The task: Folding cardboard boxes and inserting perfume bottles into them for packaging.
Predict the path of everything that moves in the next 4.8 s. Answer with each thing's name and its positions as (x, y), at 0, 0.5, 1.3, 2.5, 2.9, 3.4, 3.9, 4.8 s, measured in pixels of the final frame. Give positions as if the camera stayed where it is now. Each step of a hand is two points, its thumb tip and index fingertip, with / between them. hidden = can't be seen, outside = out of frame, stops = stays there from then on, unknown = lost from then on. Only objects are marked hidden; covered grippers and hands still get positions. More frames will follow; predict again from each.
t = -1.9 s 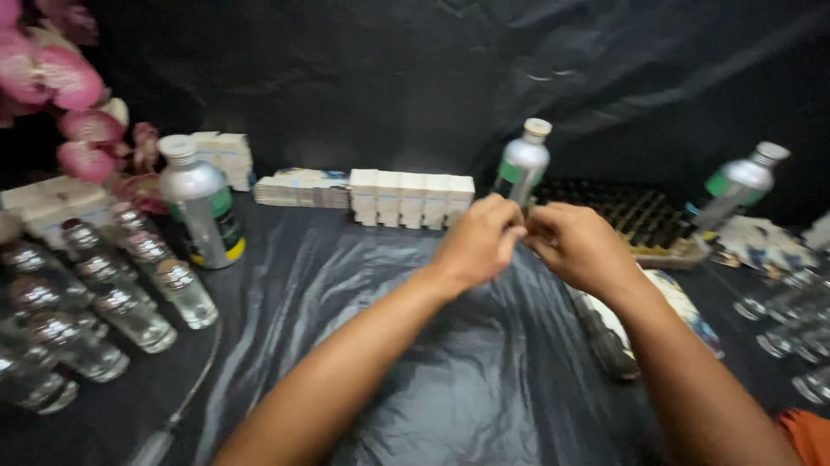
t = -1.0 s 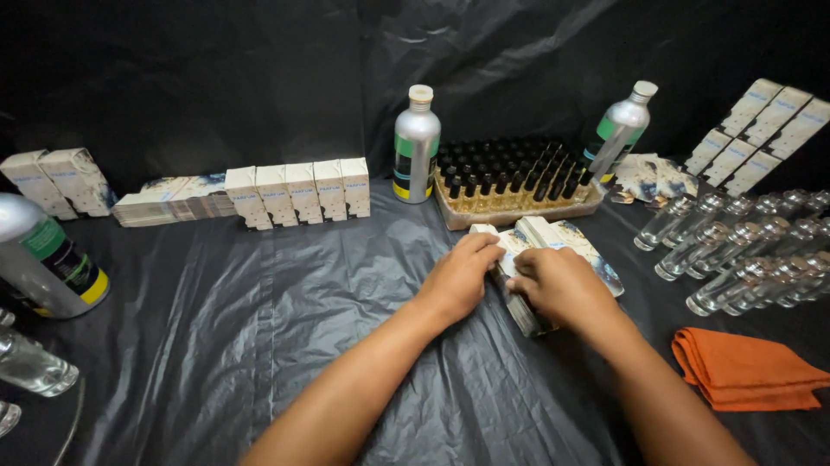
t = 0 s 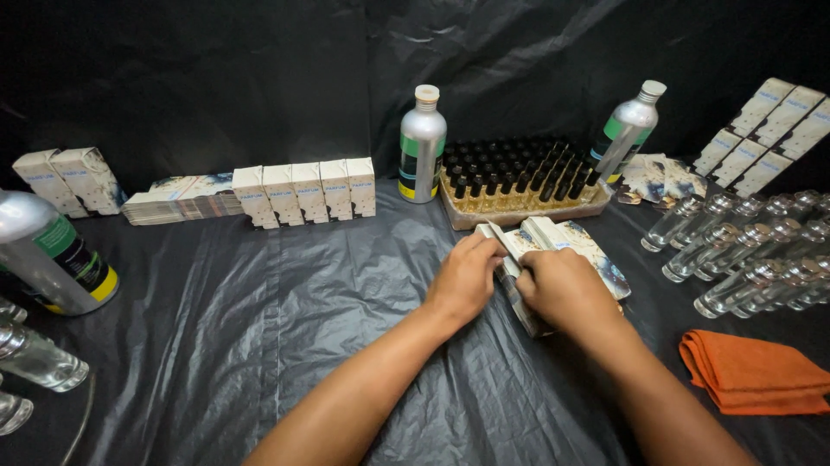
printed cardboard perfume box: (517, 255) (529, 222) (437, 219) (438, 214) (428, 211) (430, 220) (417, 218) (414, 215)
left hand: (501, 258)/(502, 258) (512, 250)/(511, 240) (443, 213)/(430, 195) (447, 243)/(429, 202) (431, 222)/(426, 209) (463, 247)/(431, 206) (419, 223)/(408, 203) (407, 207)/(404, 205)
right hand: (522, 273)/(524, 275) (559, 245)/(559, 238) (459, 215)/(461, 180) (443, 221)/(448, 208) (446, 208)/(466, 109) (423, 205)/(441, 203) (439, 205)/(459, 178) (425, 207)/(445, 204)

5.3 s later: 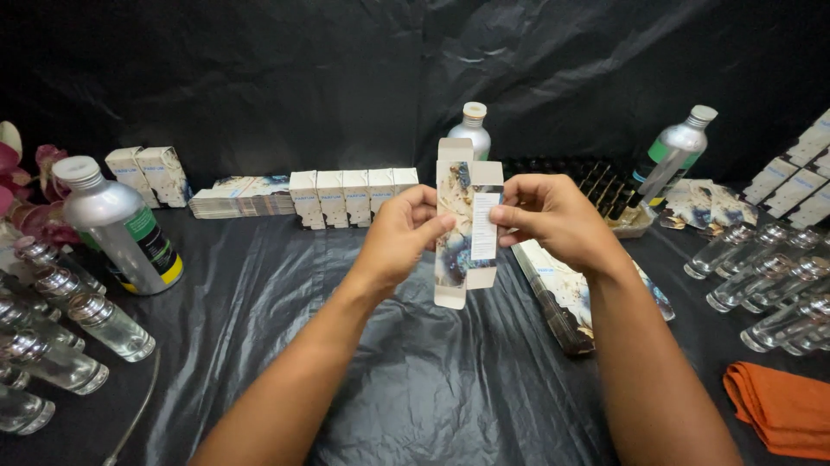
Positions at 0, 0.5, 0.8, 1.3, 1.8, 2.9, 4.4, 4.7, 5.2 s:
printed cardboard perfume box: (467, 225) (462, 219) (459, 225) (462, 222) (481, 234) (486, 250) stops
left hand: (459, 219)/(455, 209) (452, 220)/(445, 217) (446, 221)/(440, 203) (475, 249)/(460, 204) (486, 280)/(476, 228) (498, 271)/(486, 231) stops
right hand: (486, 215)/(492, 212) (471, 225)/(497, 187) (493, 228)/(487, 188) (482, 227)/(485, 187) (509, 170)/(496, 180) (490, 199)/(488, 189) (505, 200)/(490, 190) (496, 200)/(491, 193) (492, 195)/(487, 184)

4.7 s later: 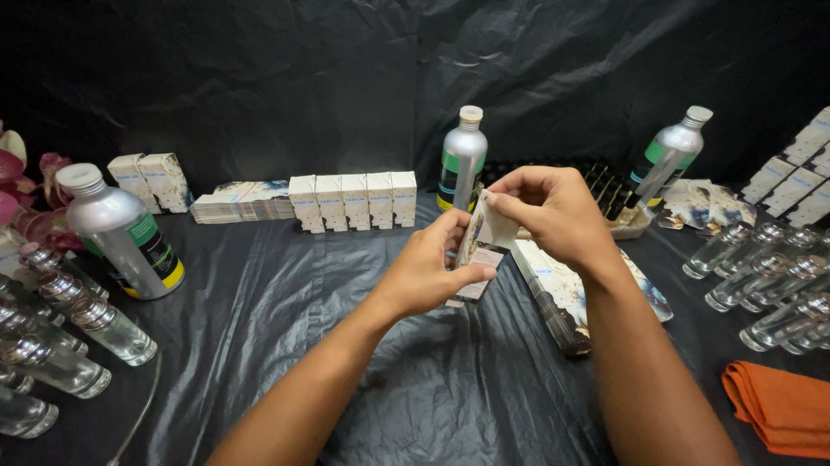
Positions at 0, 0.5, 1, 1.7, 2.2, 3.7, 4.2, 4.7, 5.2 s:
printed cardboard perfume box: (481, 250) (481, 248) (469, 237) (478, 254) (481, 263) (481, 261) (481, 261) (479, 261) (483, 252)
left hand: (494, 274)/(481, 233) (492, 270)/(479, 232) (478, 228)/(390, 163) (478, 286)/(473, 232) (496, 281)/(486, 240) (496, 283)/(483, 245) (496, 284)/(483, 244) (495, 287)/(481, 244) (490, 276)/(467, 204)
right hand: (490, 201)/(485, 195) (486, 196)/(482, 186) (481, 254)/(478, 226) (528, 159)/(502, 189) (489, 204)/(487, 198) (501, 207)/(486, 199) (504, 209)/(487, 200) (505, 212)/(488, 201) (505, 202)/(501, 177)

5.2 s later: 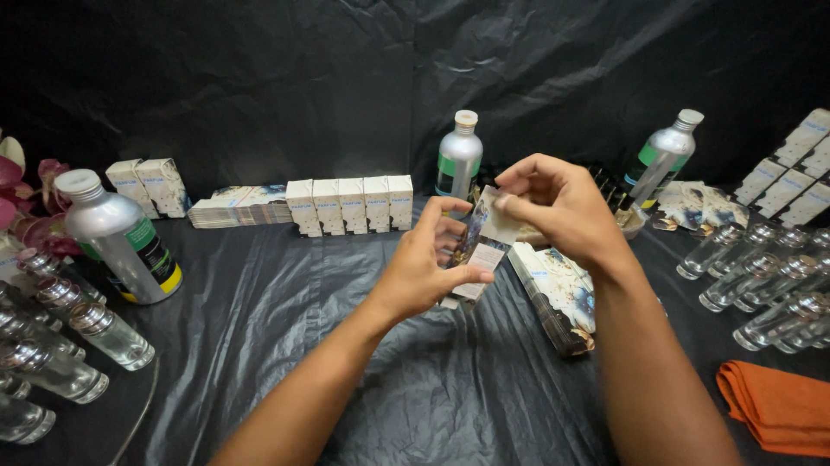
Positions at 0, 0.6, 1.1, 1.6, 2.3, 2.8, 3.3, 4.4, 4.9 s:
printed cardboard perfume box: (479, 254) (471, 248) (470, 259) (468, 259) (466, 234) (512, 267) (515, 263) (472, 262) (468, 270)
small black-capped perfume bottle: hidden hidden hidden hidden hidden hidden (579, 218) (496, 217) (473, 247)
left hand: (485, 277)/(462, 206) (487, 260)/(464, 195) (489, 263)/(475, 218) (483, 260)/(454, 212) (462, 220)/(421, 199) (511, 297)/(516, 249) (518, 290)/(510, 248) (481, 286)/(470, 247) (480, 289)/(471, 249)
right hand: (500, 204)/(495, 180) (494, 215)/(482, 208) (486, 197)/(483, 193) (486, 217)/(481, 210) (495, 264)/(492, 215) (516, 231)/(519, 179) (577, 220)/(574, 207) (519, 202)/(512, 187) (473, 249)/(474, 243)

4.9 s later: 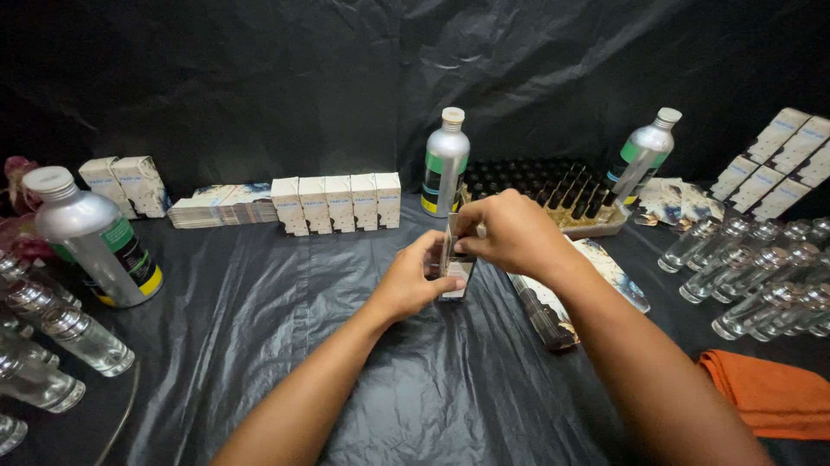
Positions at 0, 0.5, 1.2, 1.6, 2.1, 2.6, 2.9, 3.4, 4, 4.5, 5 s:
printed cardboard perfume box: (455, 267) (456, 269) (458, 264) (458, 267) (458, 268) (456, 269) (456, 269) (455, 268) (452, 264) (359, 239) (248, 212)
left hand: (467, 285)/(458, 245) (466, 286)/(458, 246) (465, 278)/(438, 232) (464, 276)/(454, 240) (460, 269)/(460, 249) (458, 268)/(446, 246) (459, 269)/(449, 245) (457, 266)/(458, 250) (464, 280)/(453, 237) (361, 244)/(358, 204) (241, 214)/(235, 181)
right hand: (460, 245)/(461, 239) (459, 260)/(457, 254) (483, 232)/(485, 228) (478, 261)/(468, 245) (478, 224)/(468, 218) (463, 252)/(465, 247) (465, 251)/(466, 248) (463, 257)/(469, 255) (459, 262)/(465, 244) (412, 222)/(410, 222) (329, 213)/(302, 181)

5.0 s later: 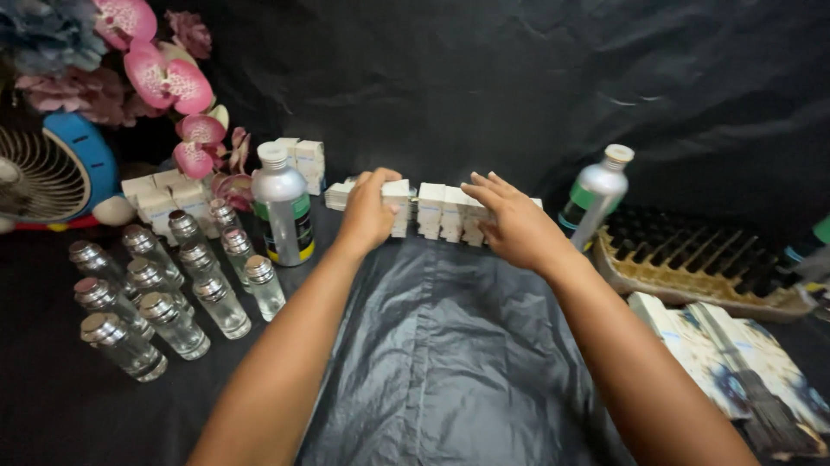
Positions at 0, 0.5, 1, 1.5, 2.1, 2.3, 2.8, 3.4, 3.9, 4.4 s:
printed cardboard perfume box: (681, 352) (681, 352) (681, 352) (681, 352) (681, 352) (681, 352) (681, 352) (681, 352) (697, 340) (716, 309)
left hand: (395, 208)/(398, 178) (401, 212)/(406, 184) (406, 212)/(411, 182) (407, 215)/(409, 179) (432, 203)/(436, 184) (465, 201)/(469, 197) (638, 285)/(635, 279) (669, 340)/(671, 348) (671, 340)/(679, 340) (708, 316)/(700, 322)
right hand: (482, 226)/(465, 191) (450, 225)/(430, 186) (451, 230)/(431, 193) (451, 232)/(431, 190) (486, 230)/(463, 188) (521, 240)/(500, 201) (646, 297)/(647, 289) (684, 371)/(688, 368) (694, 363)/(692, 359) (723, 353)/(724, 352)

